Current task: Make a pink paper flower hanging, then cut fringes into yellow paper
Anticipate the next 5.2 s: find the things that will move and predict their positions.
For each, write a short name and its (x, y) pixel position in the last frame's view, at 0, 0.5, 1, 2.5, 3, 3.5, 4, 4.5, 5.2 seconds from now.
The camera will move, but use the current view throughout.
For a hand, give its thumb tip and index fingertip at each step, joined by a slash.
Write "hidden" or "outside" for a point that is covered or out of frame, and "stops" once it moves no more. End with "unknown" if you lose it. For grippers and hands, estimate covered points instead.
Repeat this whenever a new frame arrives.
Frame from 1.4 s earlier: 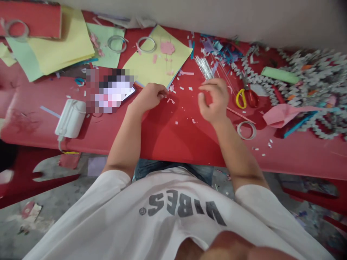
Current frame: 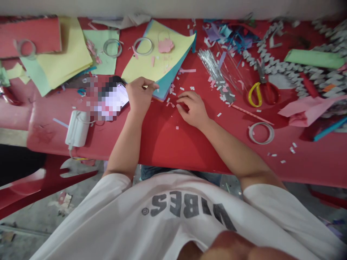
yellow paper sheet: (156, 54) (156, 51) (159, 57) (179, 73) (186, 69) (228, 66) (279, 53) (266, 83) (279, 78)
pink paper flower hanging: (166, 45) (166, 45) (166, 45) (166, 58) (166, 52) stops
left hand: (155, 84)/(154, 85) (145, 76)/(144, 81) (158, 91)/(158, 91) (180, 100)/(171, 88) (173, 90)/(164, 76) (173, 83)/(163, 69) (187, 107)/(188, 100) (194, 123)/(203, 98) (213, 174)/(213, 150)
right hand: (177, 105)/(176, 104) (179, 104)/(178, 103) (174, 107)/(172, 101) (186, 85)/(192, 95) (189, 80)/(197, 93) (253, 64)/(264, 77) (299, 85)/(272, 93) (270, 93)/(258, 103) (313, 83)/(292, 100)

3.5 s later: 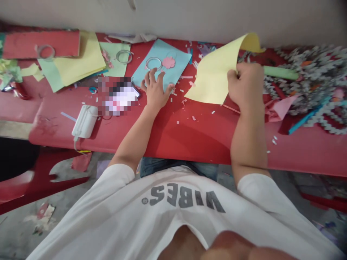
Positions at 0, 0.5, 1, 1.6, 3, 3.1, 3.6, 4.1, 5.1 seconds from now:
yellow paper sheet: (218, 72) (253, 64) (249, 86) (260, 82) (230, 93) (229, 93) (228, 94) (197, 90) (214, 76)
left hand: (176, 84)/(167, 74) (188, 103)/(188, 99) (193, 119)/(200, 99) (211, 167)/(209, 144) (133, 170)/(129, 165) (140, 168)/(137, 164) (190, 176)/(196, 169) (192, 96)/(184, 88) (172, 92)/(170, 83)
right hand: (236, 70)/(244, 78) (267, 83)/(252, 92) (250, 91)/(243, 102) (277, 83)/(266, 97) (243, 90)/(242, 98) (242, 91)/(241, 98) (238, 95)/(232, 98) unknown

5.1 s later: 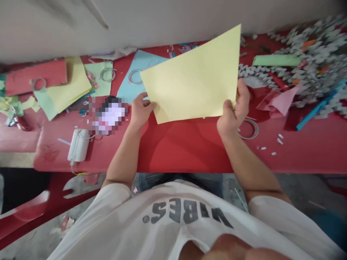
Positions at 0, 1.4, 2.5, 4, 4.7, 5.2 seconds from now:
yellow paper sheet: (195, 82) (245, 99) (185, 93) (192, 111) (197, 111) (193, 108)
right hand: (230, 102)/(241, 77) (266, 111)/(301, 74) (218, 95)/(222, 95) (182, 125)/(192, 112) (187, 122)/(192, 114) (183, 122)/(190, 114)

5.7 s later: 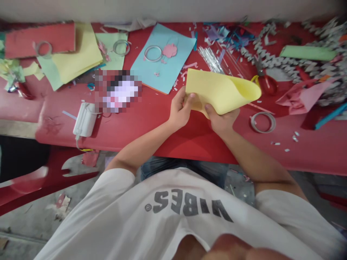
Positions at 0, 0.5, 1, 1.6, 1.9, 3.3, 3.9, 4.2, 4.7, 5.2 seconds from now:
yellow paper sheet: (220, 91) (221, 92) (221, 90) (223, 94) (223, 89) (220, 106) (236, 98) (234, 98) (228, 100) (227, 99)
left hand: (192, 97)/(196, 89) (194, 97)/(196, 92) (193, 96)/(195, 92) (194, 97)/(196, 93) (196, 96)/(195, 100) (182, 101)/(181, 91) (186, 96)/(183, 98) (187, 100)/(182, 102) (183, 106)/(174, 104) (175, 96)/(173, 103)
right hand: (205, 105)/(210, 100) (204, 107)/(210, 100) (207, 108)/(213, 99) (206, 108)/(211, 100) (222, 103)/(225, 94) (213, 114)/(217, 112) (230, 109)/(232, 108) (228, 110)/(231, 107) (225, 108)/(227, 104) (225, 108)/(227, 104)

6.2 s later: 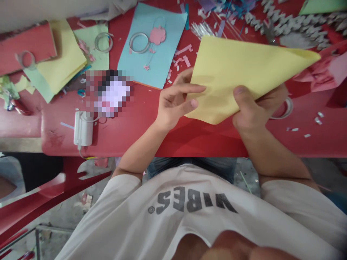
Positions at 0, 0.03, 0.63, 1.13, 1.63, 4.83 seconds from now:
yellow paper sheet: (241, 72) (239, 73) (221, 89) (228, 89) (230, 90) (227, 88)
left hand: (189, 70)/(190, 73) (193, 75)/(193, 77) (211, 112)/(207, 107) (216, 120)/(212, 112) (214, 121)/(223, 114) (209, 118)/(211, 117)
right hand: (233, 92)/(239, 80) (231, 90)/(238, 78) (206, 114)/(222, 114) (207, 115)/(230, 123) (212, 112)/(227, 118) (210, 125)/(224, 132)

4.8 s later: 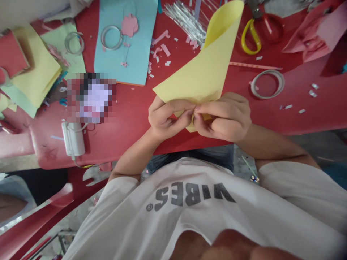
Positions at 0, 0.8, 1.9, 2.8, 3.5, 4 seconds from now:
yellow paper sheet: (203, 74) (203, 71) (210, 77) (213, 79) (211, 77) (202, 85)
left hand: (190, 110)/(192, 108) (189, 114)/(193, 108) (197, 111)/(196, 108) (199, 111)/(198, 110) (197, 110)/(196, 108) (179, 111)/(179, 107)

